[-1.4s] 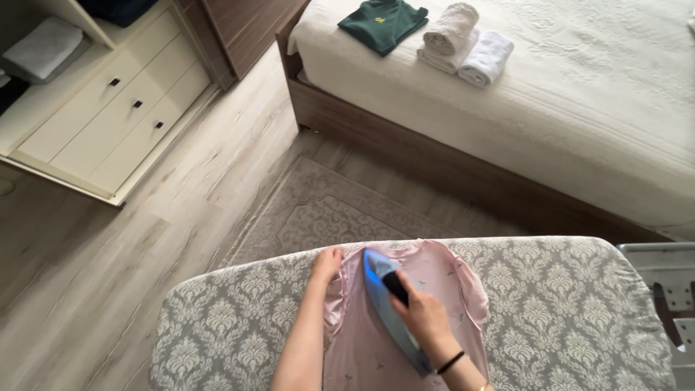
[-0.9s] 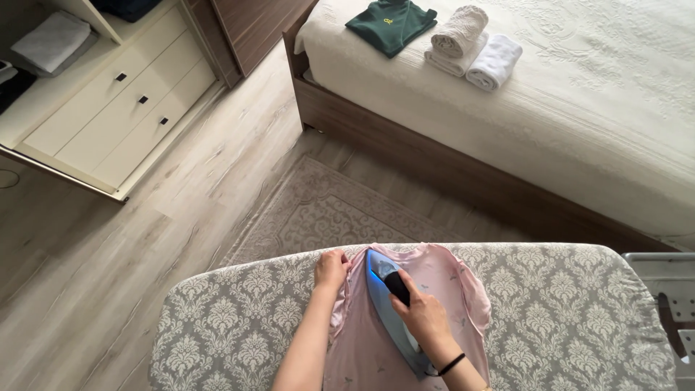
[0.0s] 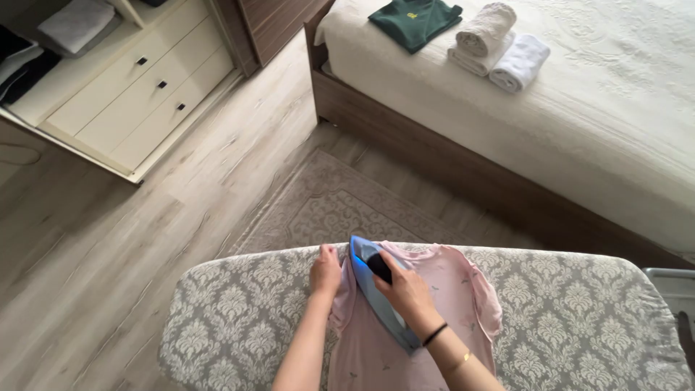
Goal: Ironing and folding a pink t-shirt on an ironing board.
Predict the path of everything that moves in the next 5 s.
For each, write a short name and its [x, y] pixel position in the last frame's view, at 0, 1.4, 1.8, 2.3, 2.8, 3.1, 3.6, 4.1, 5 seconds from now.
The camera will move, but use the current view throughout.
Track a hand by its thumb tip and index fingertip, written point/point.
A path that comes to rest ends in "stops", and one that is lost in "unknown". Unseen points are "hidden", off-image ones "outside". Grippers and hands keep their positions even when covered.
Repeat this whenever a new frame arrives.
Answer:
blue steam iron: [383, 290] [390, 381] [432, 348] [448, 340] [453, 331] [451, 330] outside outside [620, 354]
left hand: [337, 253]/[334, 252] [330, 277]/[321, 277] [329, 277]/[320, 278] [329, 277]/[322, 280] [329, 277]/[321, 280] [328, 278]/[321, 281] [348, 298]/[346, 289] [427, 332]/[432, 323] outside/[433, 388]
right hand: [375, 278]/[382, 250] [384, 384]/[384, 346] [432, 341]/[434, 309] [443, 316]/[457, 290] [450, 302]/[469, 280] [445, 305]/[466, 284] outside/[387, 378] outside/[574, 376] [560, 388]/[582, 390]

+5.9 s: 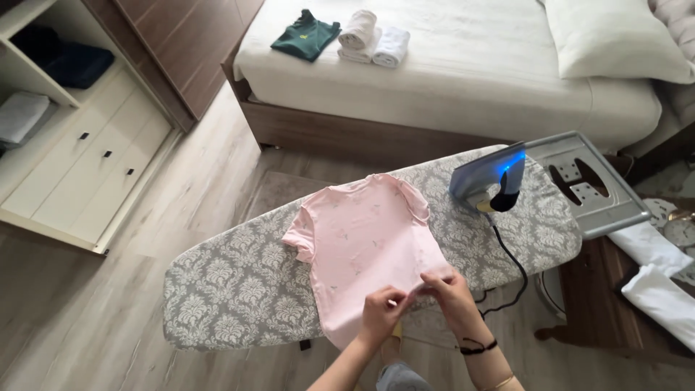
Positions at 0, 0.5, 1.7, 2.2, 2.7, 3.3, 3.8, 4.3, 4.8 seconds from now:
pink t-shirt: [369, 252] [365, 241] [419, 226] [412, 240] [406, 250] [423, 255] [389, 279] [375, 220] [369, 217]
left hand: [412, 299]/[408, 300] [407, 275]/[403, 276] [484, 281]/[480, 279] unknown
right hand: [427, 276]/[424, 272] [413, 264]/[414, 252] unknown

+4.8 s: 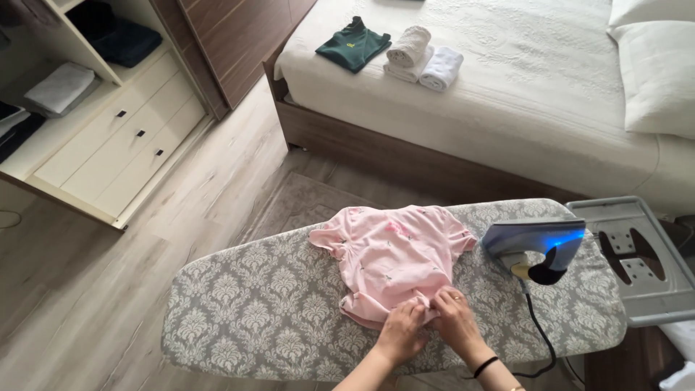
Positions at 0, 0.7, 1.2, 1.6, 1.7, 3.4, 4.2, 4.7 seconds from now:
pink t-shirt: [393, 261] [426, 241] [414, 237] outside outside [358, 342] [372, 305] [359, 298]
left hand: [426, 334]/[426, 305] [313, 235]/[307, 216] [267, 180]/[281, 182] [216, 60]/[227, 75] [239, 90]/[237, 98] outside [407, 246]/[402, 244] [410, 264]/[414, 261]
right hand: [432, 315]/[431, 304] [560, 245]/[552, 238] [593, 182]/[587, 168] [523, 145]/[509, 155] [521, 139]/[510, 150] outside [447, 275]/[442, 279] [423, 269]/[426, 275]

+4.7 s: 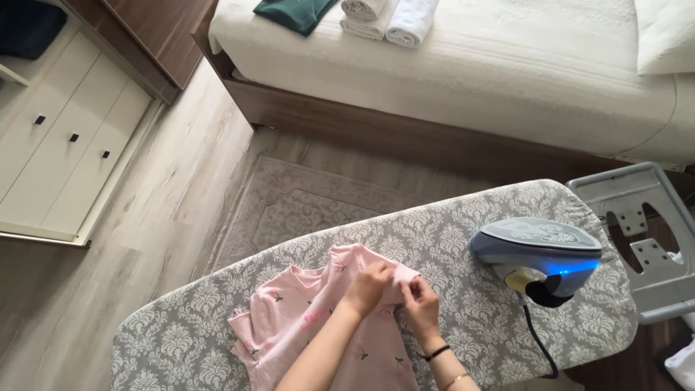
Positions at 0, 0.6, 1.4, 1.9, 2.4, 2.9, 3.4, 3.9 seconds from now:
blue steam iron: [536, 257] [536, 257] [536, 257] [536, 257] [533, 257] [468, 290] [394, 283] [411, 297]
left hand: [386, 278]/[391, 273] [394, 290]/[406, 267] [367, 252]/[357, 243] [358, 242]/[347, 243] [413, 280]/[423, 264] [358, 248]/[344, 243] [346, 242]/[337, 241] [344, 242]/[337, 241]
right hand: [402, 282]/[406, 288] [408, 309]/[414, 292] [378, 287]/[368, 271] [392, 293]/[406, 264] [513, 291]/[545, 277] [476, 289]/[492, 278] [391, 275]/[402, 256] [405, 291]/[415, 267]

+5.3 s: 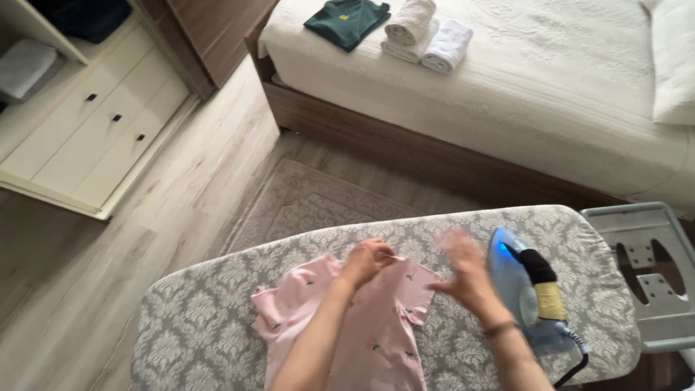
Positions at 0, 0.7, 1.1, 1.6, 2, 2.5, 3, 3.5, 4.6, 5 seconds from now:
blue steam iron: [528, 291] [528, 291] [528, 291] [528, 291] [528, 291] [528, 291] [517, 268] [348, 283] [347, 274] [419, 242]
pink t-shirt: [345, 335] [395, 350] [383, 342] [376, 329] stops
left hand: [393, 259]/[391, 254] [409, 278]/[414, 268] [330, 290]/[324, 282] [317, 267]/[302, 266] [307, 286]/[299, 294] [339, 287]/[341, 279] [297, 277]/[282, 257] [300, 313]/[290, 321] [262, 313]/[258, 314] [318, 288]/[312, 282]
right hand: [427, 287]/[443, 234] [490, 347]/[500, 338] [384, 273]/[383, 256] [362, 269]/[353, 264] [303, 292]/[290, 268] [416, 247]/[410, 221] [520, 263]/[537, 267] [343, 284]/[350, 266] [337, 276]/[343, 257] [435, 235]/[431, 225]

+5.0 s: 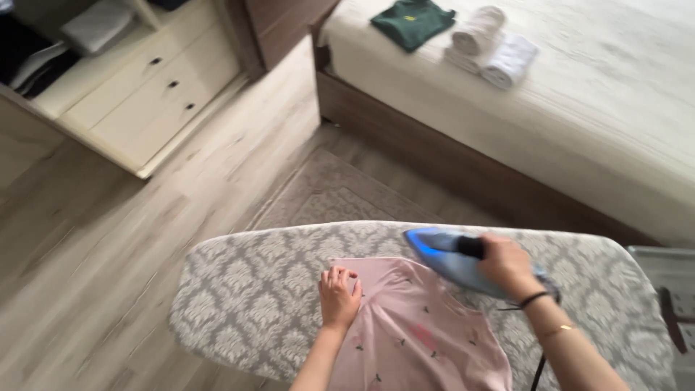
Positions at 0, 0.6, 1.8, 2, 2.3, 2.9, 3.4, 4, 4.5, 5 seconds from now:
blue steam iron: [465, 258] [605, 288] [630, 306] stops
pink t-shirt: [413, 335] [410, 344] [421, 348] [409, 290] [438, 170] [413, 298] [404, 312] [392, 313] [391, 306] [395, 305]
left hand: [358, 284]/[353, 278] [408, 274]/[399, 257] [316, 271]/[308, 264] [320, 192]/[313, 187] [328, 127]/[309, 127] [352, 361]/[353, 356] outside/[356, 384] [481, 387]/[480, 347] [449, 329]/[427, 317] [362, 296]/[359, 294]
right hand: [484, 255]/[481, 243] [606, 317]/[630, 303] [603, 320]/[607, 311] [576, 216]/[574, 214] [662, 158]/[647, 162] [497, 377]/[493, 366] outside/[498, 389] [509, 350]/[512, 352] [449, 386]/[449, 376] [450, 358]/[451, 343]

